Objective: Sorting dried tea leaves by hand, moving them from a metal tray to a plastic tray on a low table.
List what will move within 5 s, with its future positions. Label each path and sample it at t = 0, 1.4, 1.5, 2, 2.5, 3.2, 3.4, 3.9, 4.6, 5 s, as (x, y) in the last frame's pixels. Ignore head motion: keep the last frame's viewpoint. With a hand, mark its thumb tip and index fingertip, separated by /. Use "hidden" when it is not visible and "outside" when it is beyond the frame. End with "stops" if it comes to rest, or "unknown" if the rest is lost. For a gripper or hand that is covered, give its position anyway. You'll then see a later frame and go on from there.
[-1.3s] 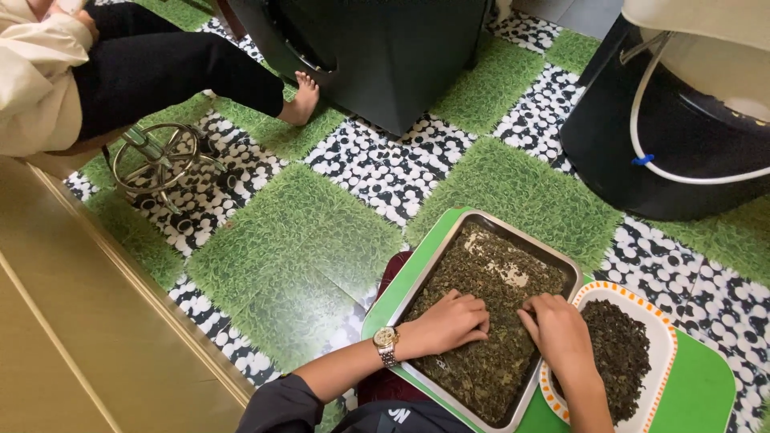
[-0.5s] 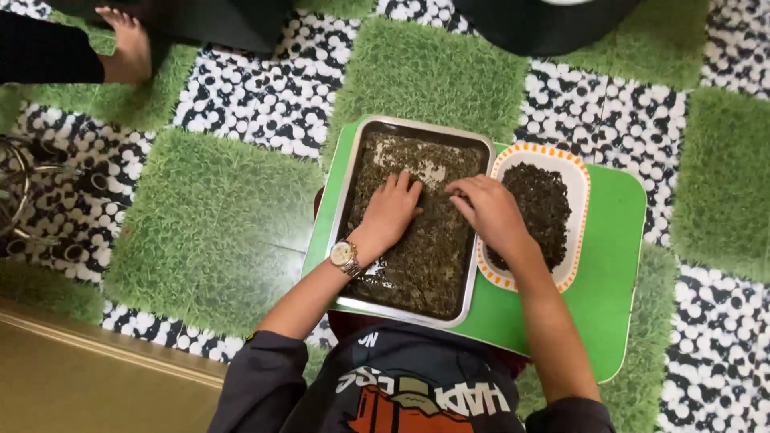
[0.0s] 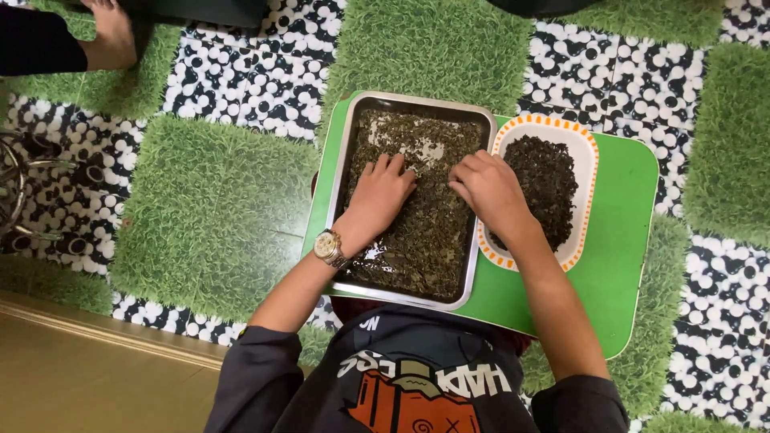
pinch of dried tea leaves: hidden (439, 188) (440, 190) (441, 197) (442, 194) (438, 196) (436, 202) (433, 217) (439, 233) (426, 241)
left hand: (411, 182)/(404, 178) (430, 190)/(430, 189) (432, 194)/(432, 193) (434, 197)/(435, 196) (435, 195)/(437, 194) (432, 201)/(433, 198) (430, 207)/(429, 205) (429, 225)/(427, 223) (439, 245)/(430, 230) (424, 249)/(418, 244)
right hand: (453, 185)/(457, 180) (448, 193)/(447, 190) (445, 196)/(447, 191) (445, 202)/(446, 196) (445, 199)/(446, 193) (444, 197)/(443, 193) (440, 203)/(438, 203) (436, 217)/(436, 213) (442, 236)/(443, 235) (432, 240)/(433, 243)

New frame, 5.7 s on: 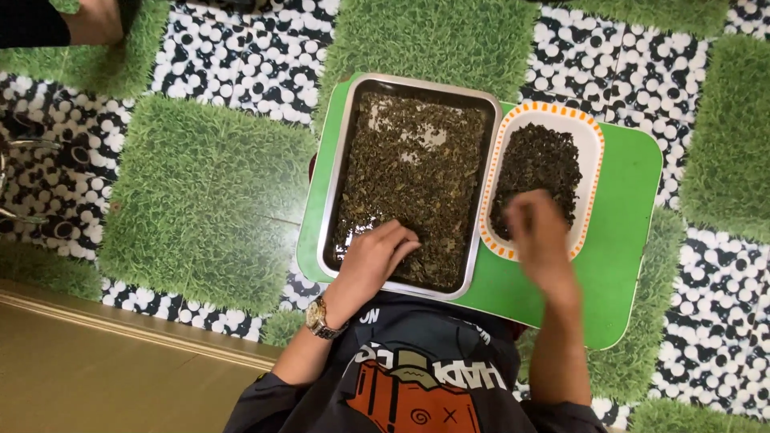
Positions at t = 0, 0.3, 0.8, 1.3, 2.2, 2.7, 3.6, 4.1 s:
left hand: (416, 244)/(415, 243) (402, 236)/(399, 235) (403, 244)/(397, 230) (399, 243)/(393, 229) (393, 182)/(389, 174) (398, 193)/(392, 189) (410, 192)/(408, 183) (397, 196)/(400, 190)
right hand: (509, 212)/(509, 207) (566, 195)/(565, 192) (441, 195)/(442, 185) (445, 195)/(445, 192) (550, 212)/(554, 206) (486, 207)/(490, 200) (441, 200)/(442, 193) (444, 201)/(444, 197)

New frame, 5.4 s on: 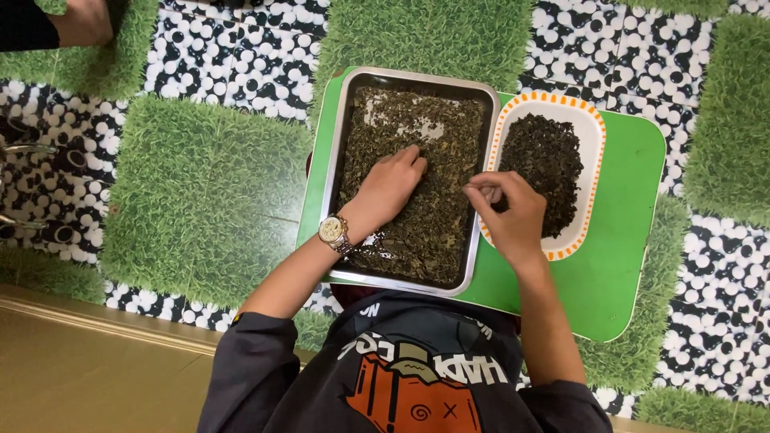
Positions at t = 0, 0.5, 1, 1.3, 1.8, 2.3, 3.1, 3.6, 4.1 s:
left hand: (411, 176)/(419, 162) (411, 178)/(425, 163) (424, 179)/(422, 175) (427, 180)/(427, 172) (423, 165)/(430, 158) (432, 179)/(436, 173) (423, 177)/(418, 176) (430, 178)/(420, 174) (405, 168)/(416, 157)
right hand: (466, 189)/(472, 182) (440, 186)/(440, 175) (442, 183)/(440, 175) (442, 176)/(441, 171) (444, 172)/(447, 158) (440, 180)/(442, 175) (455, 192)/(453, 183) (492, 183)/(497, 178) (525, 192)/(536, 193)

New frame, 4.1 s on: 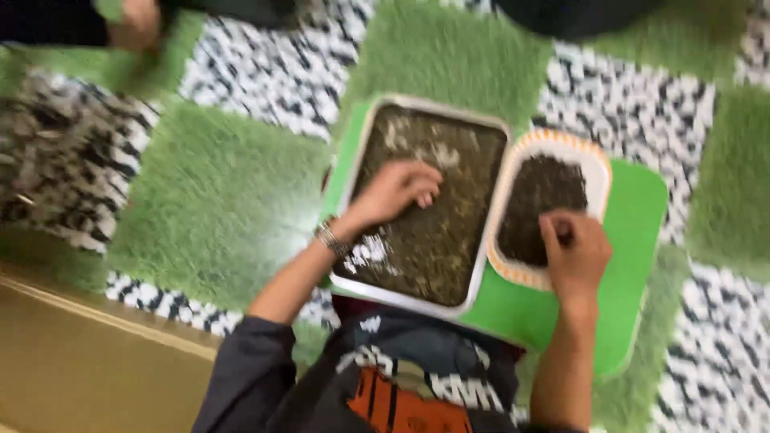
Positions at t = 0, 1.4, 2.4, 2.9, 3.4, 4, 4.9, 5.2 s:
left hand: (430, 186)/(440, 177) (416, 246)/(417, 247) (424, 246)/(420, 252) (407, 233)/(415, 228) (444, 191)/(434, 190) (443, 156)/(447, 149) (464, 211)/(467, 211) (459, 235)/(460, 235)
right hand: (544, 221)/(554, 223) (423, 245)/(422, 240) (433, 247)/(430, 245) (507, 243)/(510, 240) (557, 231)/(562, 230) (550, 222)/(551, 222) (499, 233)/(505, 222) (471, 238)/(472, 232)

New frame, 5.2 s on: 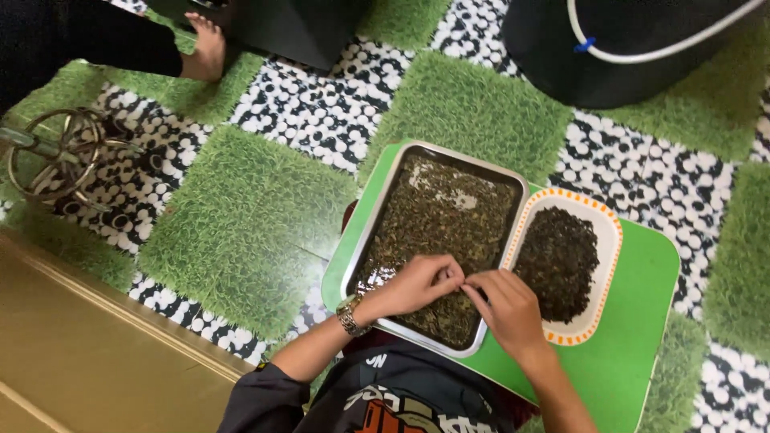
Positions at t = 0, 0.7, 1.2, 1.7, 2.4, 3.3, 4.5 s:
left hand: (456, 283)/(457, 283) (437, 302)/(458, 259) (428, 269)/(445, 257) (435, 216)/(449, 204) (437, 296)/(461, 273) (437, 240)/(452, 222) (437, 253)/(447, 236)
right hand: (467, 286)/(469, 281) (562, 297)/(564, 297) (550, 294)/(554, 291) (540, 301)/(548, 299) (531, 302)/(538, 301) (531, 305)/(537, 305) (447, 254)/(447, 246)

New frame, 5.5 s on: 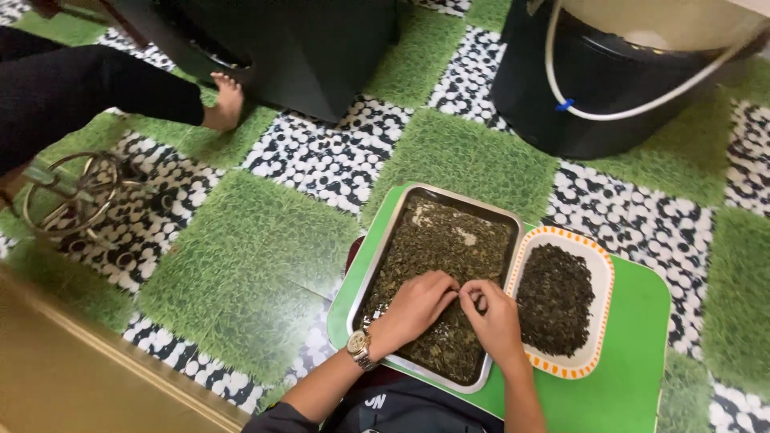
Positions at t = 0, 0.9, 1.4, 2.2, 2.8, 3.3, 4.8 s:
small clump of dried tea leaves: hidden hidden hidden hidden (451, 267) (474, 278) hidden
left hand: (453, 295)/(451, 289) (451, 267)/(460, 262) (461, 242)/(457, 238) (439, 283)/(441, 258) (445, 275)/(450, 258) (468, 260)/(471, 255) (436, 248)/(449, 234)
right hand: (462, 298)/(463, 294) (568, 306)/(576, 311) (570, 311)/(573, 307) (453, 292)/(457, 266) (458, 278)/(458, 264) (467, 287)/(475, 279) (465, 299)/(472, 286)

